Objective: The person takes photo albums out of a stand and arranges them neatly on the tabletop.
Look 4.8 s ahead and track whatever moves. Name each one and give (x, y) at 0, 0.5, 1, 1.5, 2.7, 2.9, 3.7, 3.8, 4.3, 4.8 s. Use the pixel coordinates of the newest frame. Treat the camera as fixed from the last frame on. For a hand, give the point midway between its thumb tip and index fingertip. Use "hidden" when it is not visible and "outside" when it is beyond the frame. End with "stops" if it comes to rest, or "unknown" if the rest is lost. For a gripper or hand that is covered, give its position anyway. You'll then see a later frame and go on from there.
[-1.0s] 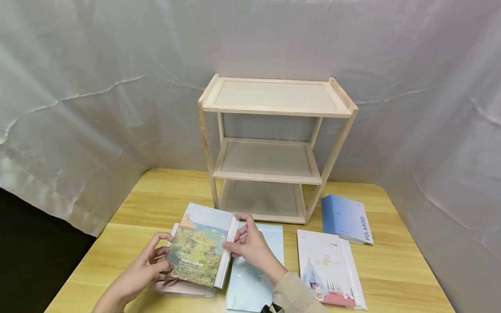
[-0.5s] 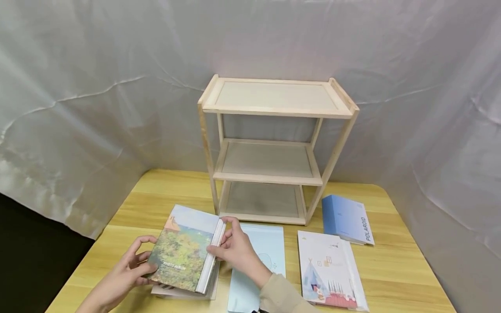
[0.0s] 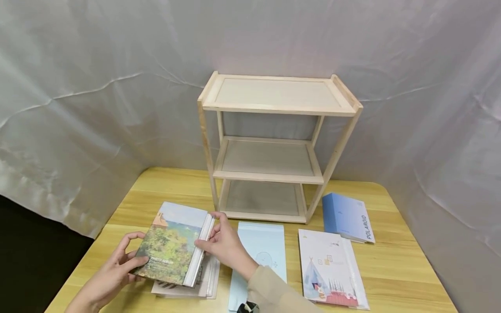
photo album with green landscape painting cover: (174, 244) (164, 239) (161, 232) (163, 221) (167, 206) (169, 204) (172, 201) (172, 201) (176, 201) (175, 203)
left hand: (148, 244) (140, 241) (136, 233) (139, 222) (147, 207) (150, 204) (156, 199) (157, 200) (157, 203) (154, 206)
right hand: (204, 227) (196, 223) (191, 219) (187, 216) (192, 206) (193, 204) (190, 202) (190, 203) (188, 207) (198, 214)

